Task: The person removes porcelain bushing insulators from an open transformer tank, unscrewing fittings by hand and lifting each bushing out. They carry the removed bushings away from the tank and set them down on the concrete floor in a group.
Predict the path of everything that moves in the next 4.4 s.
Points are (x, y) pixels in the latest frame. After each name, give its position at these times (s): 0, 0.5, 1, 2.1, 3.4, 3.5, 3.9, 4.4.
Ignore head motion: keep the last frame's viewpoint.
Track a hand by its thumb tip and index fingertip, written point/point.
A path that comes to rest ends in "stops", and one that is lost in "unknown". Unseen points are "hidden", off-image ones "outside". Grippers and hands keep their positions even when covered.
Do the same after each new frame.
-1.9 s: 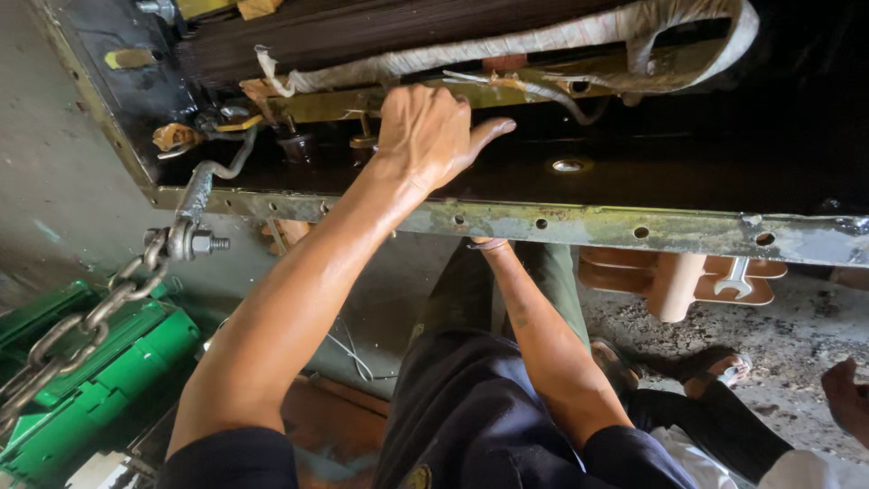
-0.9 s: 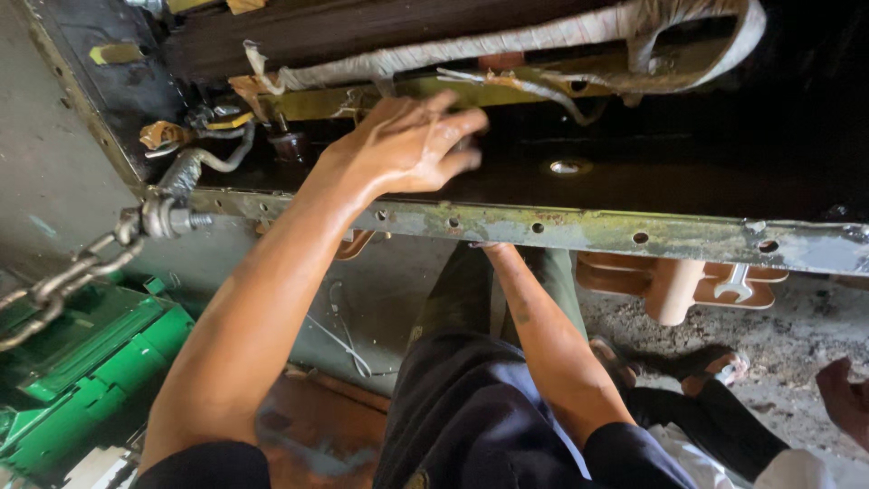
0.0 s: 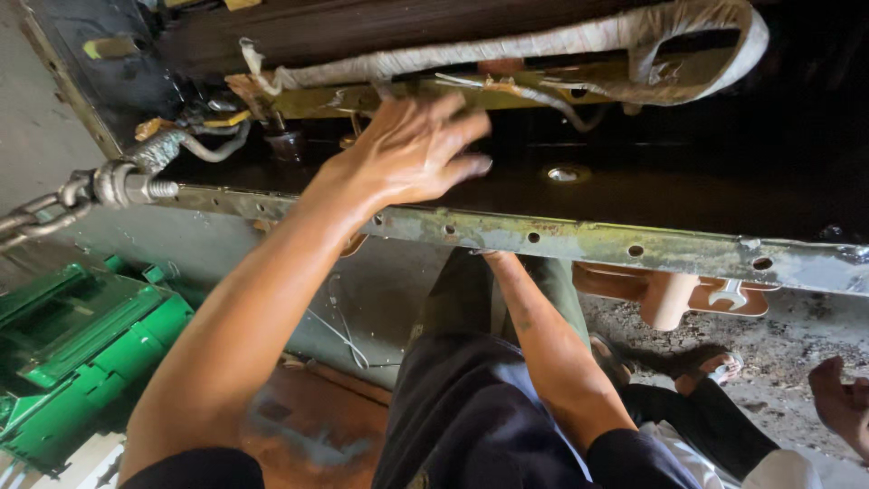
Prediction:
round brown porcelain cap with washer: hidden hidden hidden hidden (190, 442) (186, 443) (193, 466) outside
left hand: (486, 157)/(476, 114) (494, 152)/(456, 120) (490, 149)/(469, 101) (378, 115)/(407, 125) (159, 450)/(169, 421) (157, 457)/(166, 425) (195, 483)/(189, 459) outside/(142, 485)
right hand: (456, 202)/(457, 175) (456, 200)/(456, 174) (456, 200)/(456, 175) (467, 226)/(474, 212) (272, 479)/(262, 459) (260, 479)/(243, 461) (275, 478)/(266, 440) outside/(222, 461)

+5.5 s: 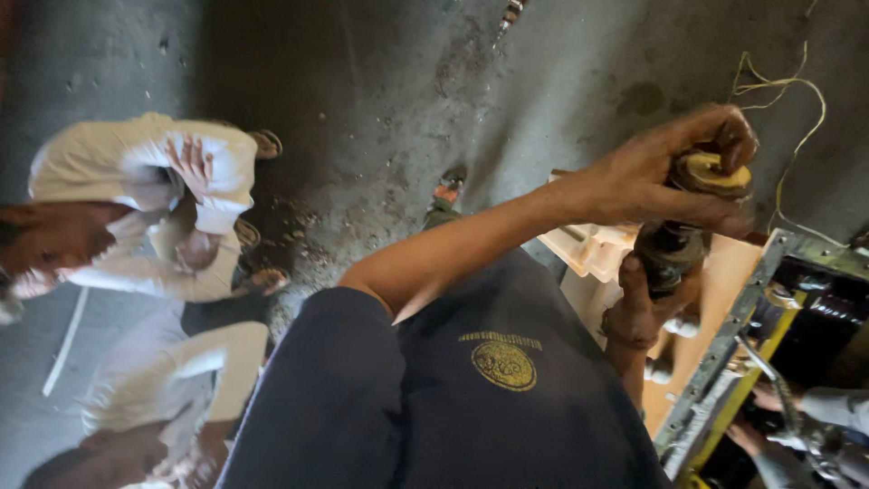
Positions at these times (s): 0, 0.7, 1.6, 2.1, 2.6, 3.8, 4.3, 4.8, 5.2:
brown porcelain bushing with brass stud: (668, 255) (638, 256) (538, 94) (524, 71) (553, 78) (553, 78) (553, 78) (553, 78) hidden
round brown porcelain cap with washer: (710, 179) (669, 219) (537, 81) hidden hidden hidden hidden hidden hidden
left hand: (721, 222)/(728, 171) (674, 109)/(678, 24) (388, 136)/(374, 139) (401, 91)/(396, 96) (574, 352)/(598, 332) (598, 342)/(608, 342) (601, 374)/(598, 359) (599, 375)/(596, 368) (610, 374)/(605, 362)
right hand: (631, 263)/(698, 241) (587, 252)/(608, 242) (523, 96)/(538, 112) (498, 85)/(510, 83) (487, 330)/(476, 328) (623, 432)/(610, 416) (670, 386)/(664, 393) (655, 377)/(652, 385) (664, 406)/(670, 421)

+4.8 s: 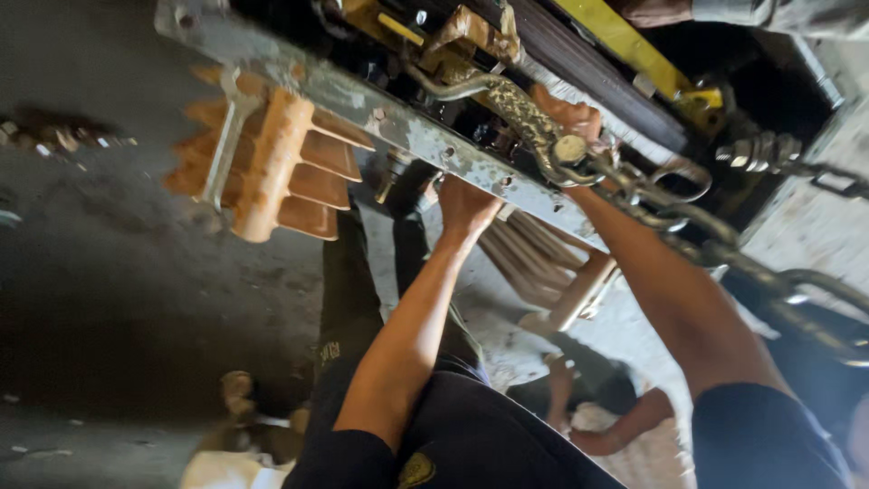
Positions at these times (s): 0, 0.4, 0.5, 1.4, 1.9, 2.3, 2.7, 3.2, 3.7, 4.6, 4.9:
brown porcelain bushing with brass stud: hidden hidden hidden (486, 189) (482, 188) (479, 187) (473, 184) stops
left hand: (502, 174)/(495, 170) (505, 160)/(492, 154) (502, 158)/(489, 155) (519, 168)/(517, 174) (507, 159)/(484, 135) (468, 205)/(462, 212) (442, 205)/(461, 217) (444, 200)/(466, 229) (446, 201)/(463, 216) stops
right hand: (521, 105)/(538, 104) (572, 96)/(602, 81) (585, 93)/(619, 79) (515, 97)/(505, 86) (515, 111)/(490, 89) (507, 94)/(508, 81) (504, 101)/(506, 99) (504, 100)/(515, 103) (503, 104)/(512, 100) (502, 100)/(505, 86) (505, 105)/(509, 88)

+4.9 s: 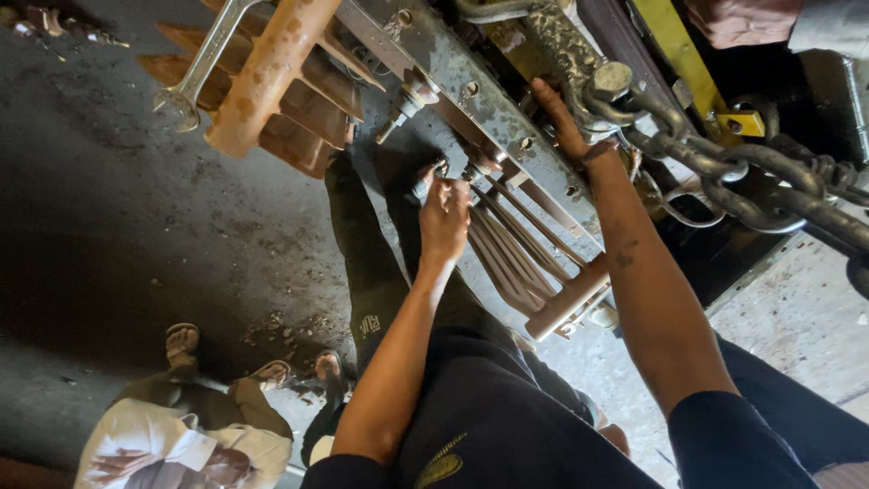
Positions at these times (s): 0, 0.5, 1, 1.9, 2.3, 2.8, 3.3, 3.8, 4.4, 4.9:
brown porcelain bushing with brass stud: (481, 166) (477, 156) (473, 143) (421, 132) (423, 144) hidden hidden hidden hidden hidden
left hand: (449, 179)/(468, 204) (526, 161)/(507, 149) (525, 69)/(491, 23) (495, 77)/(486, 63) (494, 68)/(490, 50) (513, 74)/(483, 33) (496, 39)/(452, 32) (476, 34)/(448, 12) (469, 10)/(430, 23) (487, 17)/(425, 27)
right hand: (540, 86)/(544, 75) (592, 122)/(611, 123) (503, 121)/(467, 116) (424, 161)/(391, 141) (426, 168)/(401, 153) (428, 136)/(407, 119) (405, 111)/(404, 98) (402, 97)/(411, 81) (388, 96)/(391, 78) (387, 96)/(394, 78)

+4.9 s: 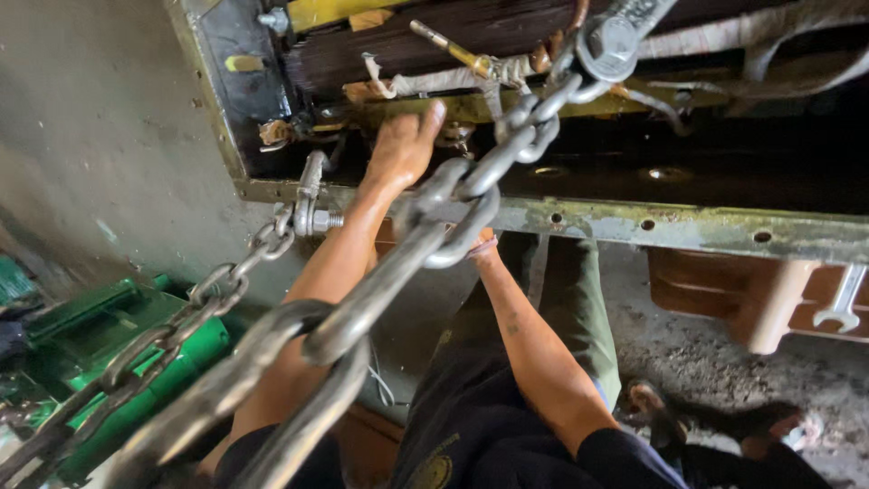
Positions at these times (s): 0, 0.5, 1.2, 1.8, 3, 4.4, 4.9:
left hand: (437, 101)/(427, 134) (420, 97)/(423, 135) (476, 122)/(465, 115) (464, 122)/(456, 110) (477, 124)/(451, 114) (443, 113)/(437, 102) (457, 129)/(424, 108)
right hand: (436, 195)/(445, 172) (438, 197)/(447, 172) (438, 208)/(434, 198) (441, 208)/(440, 197) (442, 213)/(440, 196) (439, 215)/(430, 206) (436, 210)/(434, 196)

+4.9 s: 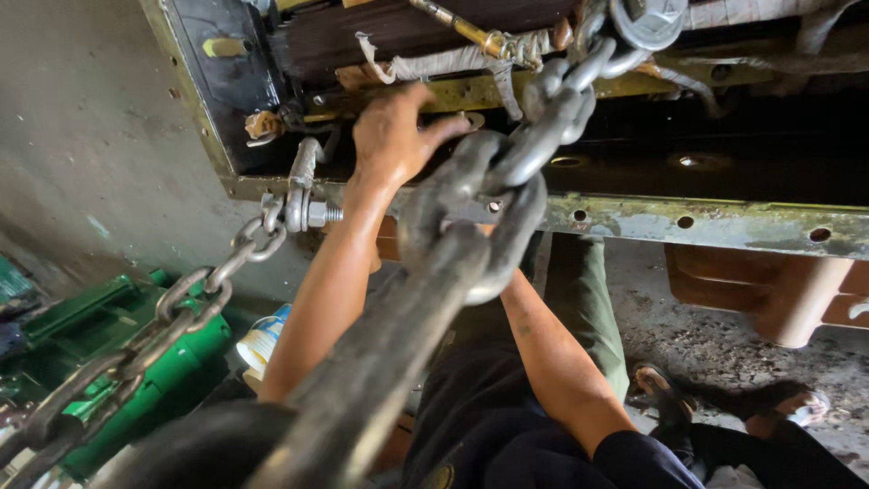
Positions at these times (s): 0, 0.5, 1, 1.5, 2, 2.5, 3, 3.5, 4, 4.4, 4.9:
brown porcelain bushing with brass stud: hidden hidden hidden (505, 251) (523, 253) (539, 259) (550, 264) (522, 342) (440, 387) (407, 405) (429, 383)
round brown porcelain cap with washer: hidden hidden hidden hidden hidden hidden hidden (430, 332) (336, 450) (289, 450) (346, 408)
flat ring washer: hidden hidden hidden hidden hidden hidden hidden (479, 319) (434, 358) (398, 388) (412, 363)
left hand: (473, 111)/(434, 88) (466, 152)/(438, 118) (452, 134)/(431, 103) (441, 143)/(425, 115) (434, 148)/(425, 125) (446, 165)/(449, 154) (468, 124)/(475, 110) (456, 341)/(470, 317) (367, 444)/(374, 449) (335, 459)/(345, 431) (375, 427)/(394, 377)
right hand: (446, 198)/(442, 183) (445, 206)/(441, 192) (445, 220)/(441, 204) (493, 259)/(494, 245) (508, 263)/(508, 249) (523, 272)/(528, 256) (531, 278)/(541, 255) (496, 356)/(527, 333) (415, 396)/(439, 382) (387, 419)/(404, 397) (409, 397)/(435, 378)

